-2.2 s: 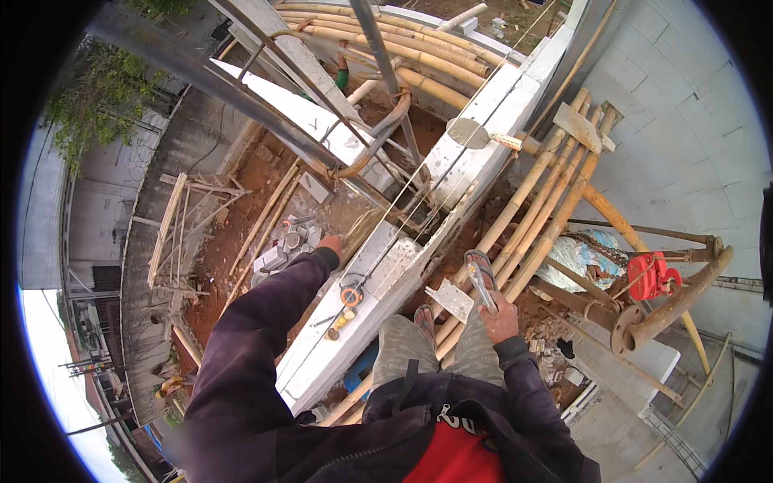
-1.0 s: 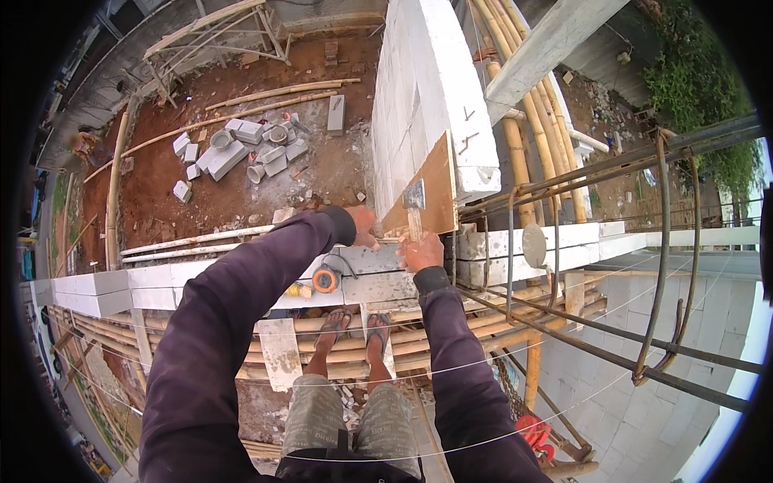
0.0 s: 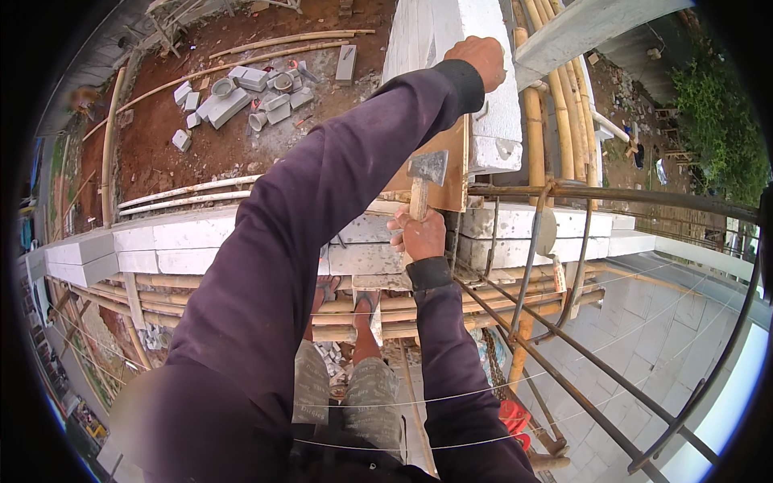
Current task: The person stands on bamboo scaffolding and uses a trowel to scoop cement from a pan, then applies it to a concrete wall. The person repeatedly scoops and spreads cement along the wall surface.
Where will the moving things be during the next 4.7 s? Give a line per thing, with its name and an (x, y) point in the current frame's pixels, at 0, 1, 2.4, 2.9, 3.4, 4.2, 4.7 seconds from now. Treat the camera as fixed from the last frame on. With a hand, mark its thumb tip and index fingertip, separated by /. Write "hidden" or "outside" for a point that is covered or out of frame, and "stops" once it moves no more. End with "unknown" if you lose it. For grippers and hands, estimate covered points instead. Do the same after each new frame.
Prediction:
hatchet hammer with wooden handle: (423, 185) (431, 197) (378, 159) (381, 150) (377, 145) (378, 170) (373, 166)
left hand: (490, 73)/(483, 67) (372, 194)/(373, 195) (376, 203)/(374, 205) (378, 203)/(376, 205) (371, 207)/(373, 205) (365, 210)/(350, 203) (365, 210)/(350, 204)
right hand: (401, 214)/(399, 213) (408, 220)/(409, 216) (392, 175)/(396, 175) (395, 164)/(398, 161) (396, 165)/(396, 160) (391, 167)/(397, 163) (389, 169)/(394, 169)

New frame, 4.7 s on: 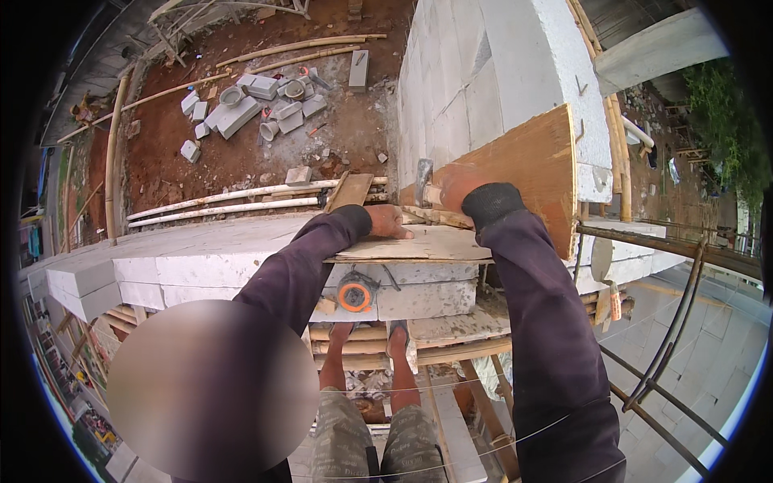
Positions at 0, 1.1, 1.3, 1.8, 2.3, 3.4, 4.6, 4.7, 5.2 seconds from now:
hatchet hammer with wooden handle: (426, 188) (517, 188) (393, 358) (450, 440) (577, 408) (621, 312) hidden hidden hidden
round-bladed trowel: (601, 260) (601, 260) (601, 260) (601, 260) (601, 260) (601, 260) (601, 260) (601, 260) (560, 283)
left hand: (413, 240)/(392, 231) (391, 184)/(378, 184) (366, 118)/(356, 114) unknown
right hand: (448, 193)/(451, 192) (479, 265)/(494, 235) (398, 418)/(417, 375) (430, 472)/(451, 449) (550, 423)/(549, 420) (612, 332)/(615, 324) (582, 265)/(583, 263) (581, 267)/(583, 260) (597, 297)/(598, 289)

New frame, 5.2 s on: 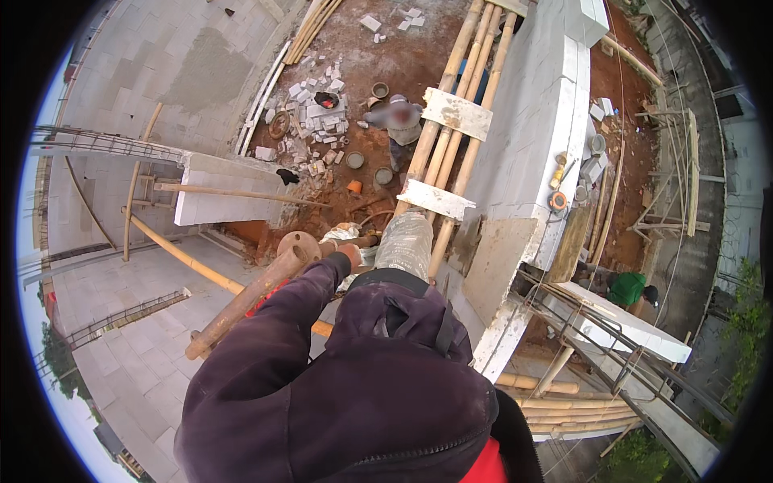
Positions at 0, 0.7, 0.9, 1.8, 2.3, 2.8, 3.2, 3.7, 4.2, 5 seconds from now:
round-bladed trowel: (506, 325) (514, 262) (514, 243) (491, 224) (453, 217) (451, 219) (450, 218) (454, 217) (455, 217) (473, 179)
left hand: (351, 262)/(350, 259) (368, 197)/(363, 197) (364, 208)/(362, 212) (385, 220)/(382, 221) (394, 195)/(391, 197) (396, 205)/(392, 206) (391, 199)/(388, 197) (391, 197)/(388, 195) (395, 190)/(392, 188) (391, 187)/(387, 184)
right hand: (470, 357)/(470, 360) (502, 298)/(503, 305) (509, 276)/(513, 281) (493, 256)/(494, 260) (438, 238)/(440, 240) (436, 240)/(438, 241) (435, 238)/(438, 239) (438, 238)/(442, 237) (440, 239)/(443, 239) (457, 195)/(462, 197)

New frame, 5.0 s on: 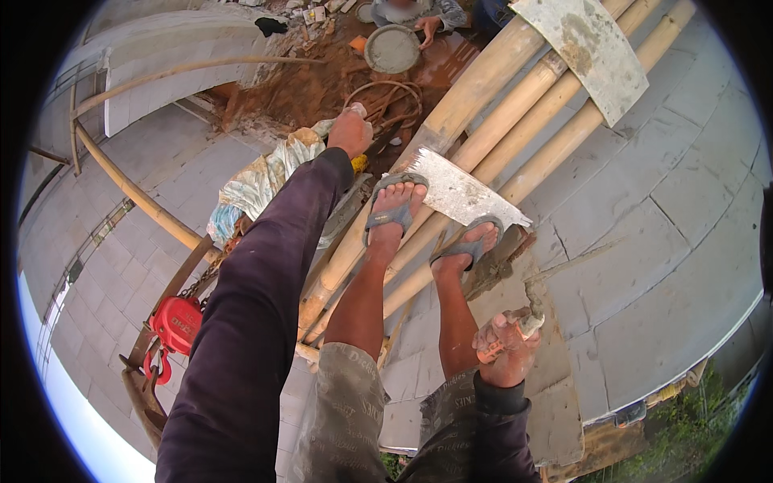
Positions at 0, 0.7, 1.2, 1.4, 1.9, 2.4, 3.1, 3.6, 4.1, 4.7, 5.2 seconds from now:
round-bladed trowel: (562, 266) (634, 220) (631, 208) (591, 238) (502, 411) (472, 438) (416, 413) (433, 362) (437, 266) (428, 269) (441, 295)
round cement pan: (391, 50) (353, 70) (351, 78) (354, 87) (441, 363) (498, 468) (448, 369) (447, 311) (441, 281) (442, 289) (439, 280)
left hand: (368, 124)/(363, 115) (351, 93)/(343, 73) (342, 100)/(331, 98) (334, 104)/(319, 103) (313, 344)/(267, 365) (473, 479)/(446, 468) (442, 361)/(429, 347) (422, 294)/(409, 295) (397, 251)/(407, 235) (394, 268)/(403, 250) (393, 258)/(403, 241)
right hand: (503, 320)/(511, 322) (583, 266)/(590, 267) (578, 263)/(585, 267) (535, 303)/(536, 305) (436, 464)/(440, 451) (416, 466)/(419, 457) (378, 435)/(384, 428) (399, 389)/(405, 386) (435, 291)/(443, 288) (412, 294)/(407, 297) (425, 328)/(420, 326)

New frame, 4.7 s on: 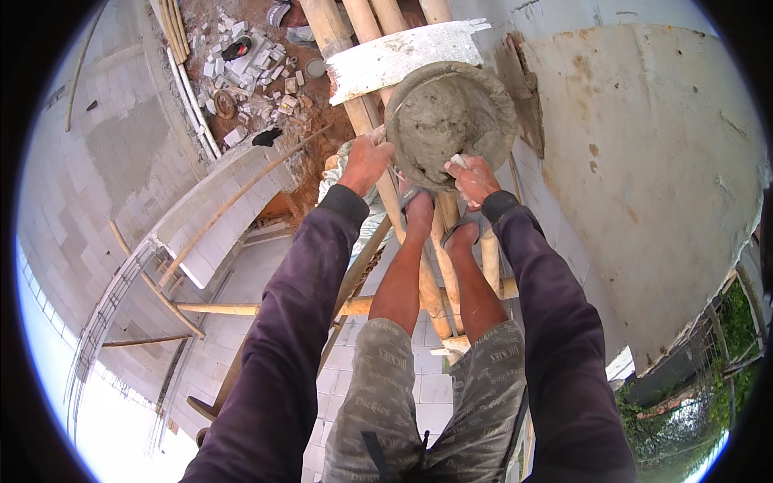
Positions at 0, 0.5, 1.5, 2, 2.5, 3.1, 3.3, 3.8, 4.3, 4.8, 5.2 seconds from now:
round-bladed trowel: (437, 130) (461, 134) (566, 377) (653, 372) (673, 345) (575, 444) (582, 429) (543, 461) outside (656, 445) (694, 281)
round cement pan: (451, 126) (447, 126) (454, 137) (456, 236) (499, 323) (548, 422) (549, 416) (544, 482) (561, 466) (529, 426) (536, 426)
left hand: (391, 148)/(395, 133) (388, 145)/(392, 129) (401, 159)/(408, 140) (384, 278)/(392, 245) (427, 361)/(435, 332) (490, 451)/(498, 428) (499, 444)/(502, 417) outside outside/(493, 479) (443, 462)/(452, 434) (456, 466)/(461, 432)
right hand: (447, 166)/(453, 177) (483, 183)/(485, 191) (551, 442)/(537, 432) (622, 411)/(612, 410) (636, 370)/(628, 370) (531, 476)/(540, 469) (538, 463)/(552, 453) (542, 475)/(553, 453) outside (623, 469)/(611, 472) (666, 317)/(658, 318)

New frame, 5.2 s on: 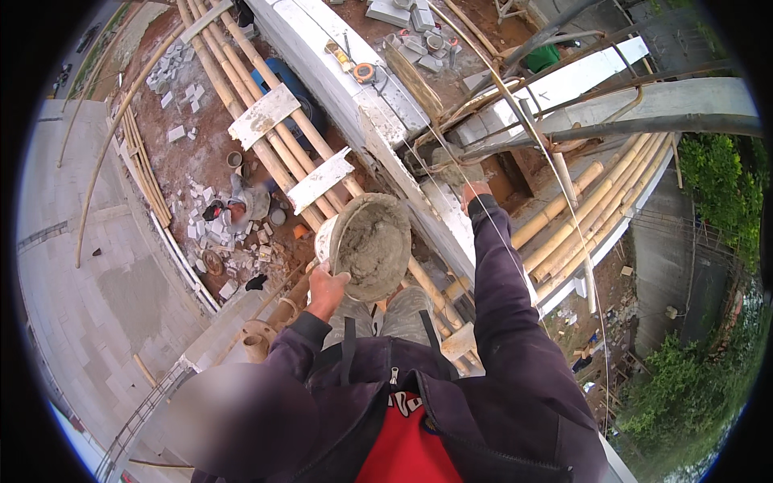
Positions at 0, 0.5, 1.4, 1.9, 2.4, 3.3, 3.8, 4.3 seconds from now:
round-bladed trowel: (457, 170) (496, 258) (499, 240) (493, 226) (470, 237) (461, 233) (467, 231) (498, 235)
round cement pan: (367, 248) (389, 261) (476, 220) (475, 225) (474, 224) (473, 222) (473, 221) (475, 230)
left hand: (347, 276)/(343, 264) (368, 285)/(364, 271) (451, 246)/(448, 230) (450, 253)/(443, 239) (451, 252)/(441, 239) (439, 246)/(420, 225) (444, 248)/(428, 225) (446, 256)/(442, 247)
right hand: (462, 197)/(462, 202) (494, 281)/(486, 284) (485, 283)/(488, 283) (504, 244)/(514, 237) (478, 261)/(485, 258) (469, 260)/(474, 259) (476, 260)/(480, 261) (511, 269)/(511, 273)

